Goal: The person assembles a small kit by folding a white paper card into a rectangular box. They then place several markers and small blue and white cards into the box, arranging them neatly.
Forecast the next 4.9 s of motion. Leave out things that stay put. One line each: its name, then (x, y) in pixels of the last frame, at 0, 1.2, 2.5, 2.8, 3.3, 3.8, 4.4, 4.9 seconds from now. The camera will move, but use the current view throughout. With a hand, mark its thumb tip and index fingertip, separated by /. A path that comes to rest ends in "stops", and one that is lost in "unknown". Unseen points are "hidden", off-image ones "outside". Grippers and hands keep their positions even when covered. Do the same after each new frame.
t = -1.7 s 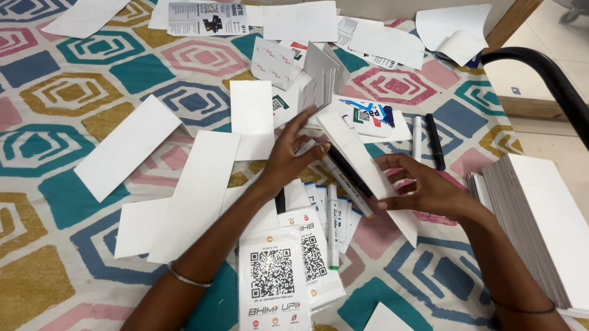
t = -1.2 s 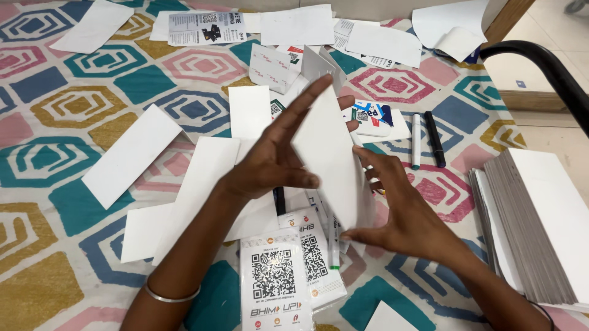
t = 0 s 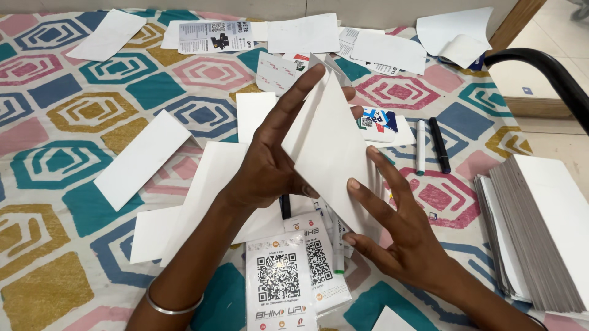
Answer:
long white cards: (331, 152) (344, 163) outside outside outside outside outside (538, 195)
left hand: (321, 201)/(311, 78) (340, 201)/(343, 122) (448, 124)/(432, 82) (492, 140)/(490, 124) (495, 151)/(494, 133) (502, 153)/(500, 133) (503, 154)/(501, 134) (483, 156)/(485, 132)
right hand: (343, 240)/(347, 184) (351, 253)/(353, 174) (553, 270)/outside (565, 251)/outside (547, 254)/outside (542, 255)/outside (541, 254)/outside (519, 247)/outside

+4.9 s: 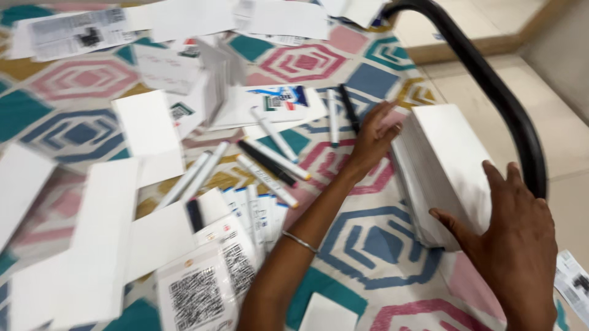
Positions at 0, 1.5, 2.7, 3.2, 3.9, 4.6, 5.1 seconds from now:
long white card: (99, 241) (271, 71) (227, 130) (260, 157) (184, 174) (213, 170) (214, 183)
long white card: (143, 244) (301, 40) (321, 118) (307, 155) (223, 172) (231, 171) (229, 182)
left hand: (401, 124)/(399, 99) (283, 169)/(239, 94) (200, 128)/(197, 100) (290, 215)/(259, 128) (225, 218)/(117, 114) (144, 198)/(145, 88) (151, 169)/(147, 120)
right hand: (437, 213)/(496, 166) (307, 146)/(318, 74) (358, 107)/(356, 119) (300, 180)/(310, 140) (236, 270)/(232, 155) (246, 267)/(229, 160) (245, 294)/(226, 167)

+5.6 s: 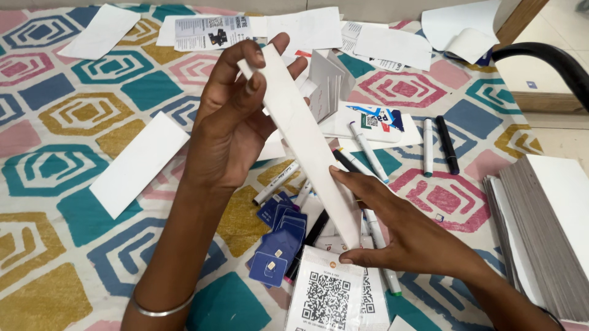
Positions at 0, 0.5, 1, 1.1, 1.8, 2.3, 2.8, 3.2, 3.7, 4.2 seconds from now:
long white card: (304, 143) (301, 151) (348, 174) (380, 199) outside outside (581, 198) (575, 199) (572, 212) (572, 212)
long white card: (306, 145) (307, 151) (341, 169) (366, 191) outside (560, 209) hidden hidden hidden hidden
left hand: (259, 87)/(259, 59) (230, 80)/(264, 55) (262, 99)/(292, 91) (294, 118)/(321, 93) (484, 127)/(489, 108) (493, 152)/(495, 135) (508, 153)/(502, 134) (508, 154)/(505, 134) (510, 155)/(507, 134) (413, 239)/(423, 215)
right hand: (344, 265)/(333, 170) (346, 266)/(341, 172) (374, 291)/(372, 195) (401, 300)/(409, 203) (578, 279)/outside (558, 271)/outside (555, 269)/outside (550, 268)/outside (561, 265)/outside (421, 268)/(423, 215)

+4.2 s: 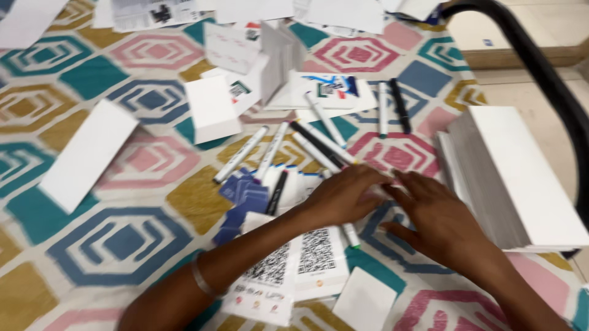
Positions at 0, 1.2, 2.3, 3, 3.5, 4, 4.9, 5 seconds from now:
short white card: (364, 99) (364, 99) (364, 99) (364, 99) (305, 117) (314, 127) (416, 160) (449, 165)
long white card with folded flap: (88, 156) (255, 165) (178, 191) stops
short folded white card: (212, 109) (212, 109) (223, 101) (210, 103) stops
folded Paytm QR stand cards: (313, 90) (313, 90) (303, 121) (260, 145) (267, 156) (274, 145) (268, 135) (268, 135)
black marker: (399, 105) (399, 105) (400, 84) (337, 164) (351, 183) stops
white marker with teal end: (383, 109) (383, 109) (386, 106) (321, 212) (344, 200) stops
left hand: (379, 203)/(387, 179) (249, 192)/(243, 151) (257, 112)/(276, 79) (237, 134)/(253, 110) (244, 130)/(256, 109) (260, 134)/(261, 99) (350, 117)/(364, 95) (387, 130)/(396, 106)
right hand: (387, 229)/(387, 180) (309, 235)/(288, 201) (371, 107)/(379, 95) (344, 210)/(325, 202) (320, 156)/(337, 121) (320, 170)/(335, 110) (433, 230)/(462, 166) (461, 231)/(496, 179)

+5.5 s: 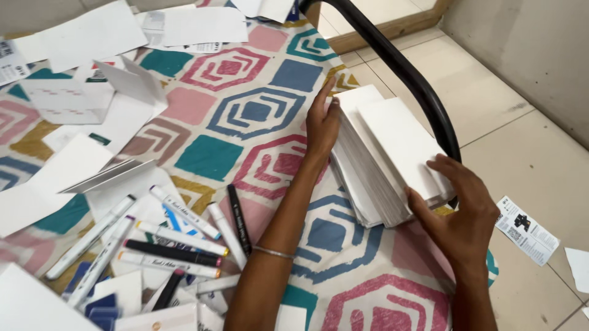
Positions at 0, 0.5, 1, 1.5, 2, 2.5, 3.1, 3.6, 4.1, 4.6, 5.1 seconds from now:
short white card: (405, 147) (397, 151) (400, 152) (403, 153) (402, 152) (384, 147) stops
folded QR stand cards: (124, 106) (124, 106) (124, 106) (124, 106) (124, 106) (124, 106) (124, 106) (124, 106) (117, 101) (162, 131) (208, 209)
black marker: (239, 219) (239, 219) (239, 219) (239, 219) (239, 219) (239, 219) (218, 224) (192, 271) (182, 290) stops
black marker with pink end: (173, 253) (173, 253) (173, 253) (173, 253) (173, 253) (173, 253) (141, 252) (105, 266) (103, 266) (109, 267) (113, 270)
white marker with green end: hidden hidden hidden hidden hidden hidden (214, 291) outside stops
left hand: (338, 100)/(335, 74) (347, 104)/(332, 84) (350, 107)/(342, 84) (353, 122)/(345, 92) (355, 122)/(345, 93) (353, 114)/(347, 78) (220, 293)/(215, 247) (182, 288)/(175, 282) (173, 293)/(170, 287) (170, 294)/(166, 288) (170, 298)/(170, 290)
right hand: (411, 191)/(431, 164) (401, 202)/(422, 170) (403, 204)/(422, 175) (405, 204)/(423, 177) (406, 205)/(422, 179) (402, 208)/(424, 168) (235, 296)/(210, 238) (174, 254)/(192, 258) (153, 108)/(150, 74) (197, 130)/(203, 117) (246, 245)/(260, 237)

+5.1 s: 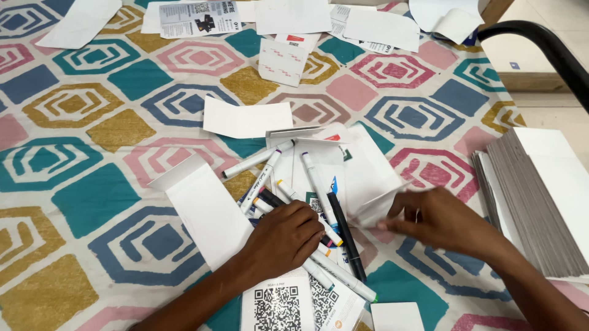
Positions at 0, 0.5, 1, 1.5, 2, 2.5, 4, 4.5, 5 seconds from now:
QR stand card with red-printed flap: (284, 60) (284, 60) (284, 60) (271, 33) (303, 203) (348, 204) stops
folded QR stand cards: (366, 179) (367, 195) (383, 203) (386, 206) (386, 206) hidden (430, 214) (435, 205) (412, 226)
black marker with pink end: (274, 200) (280, 194) (305, 199) (305, 199) (305, 199) (305, 199) (305, 199) (305, 199) hidden
left hand: (320, 239)/(320, 232) (320, 244)/(317, 240) (289, 92)/(285, 88) (275, 71)/(285, 56) (301, 268)/(328, 211) (462, 235)/(507, 177) (432, 277)/(451, 175) (417, 253)/(432, 188) (376, 225)/(428, 178)
right hand: (388, 223)/(397, 222) (387, 221)/(401, 235) (384, 190)/(374, 213) (365, 209)/(361, 224) (467, 183)/(456, 143) (443, 174)/(459, 127) (435, 202)/(437, 224) (424, 244)/(392, 177) (422, 263)/(388, 198)

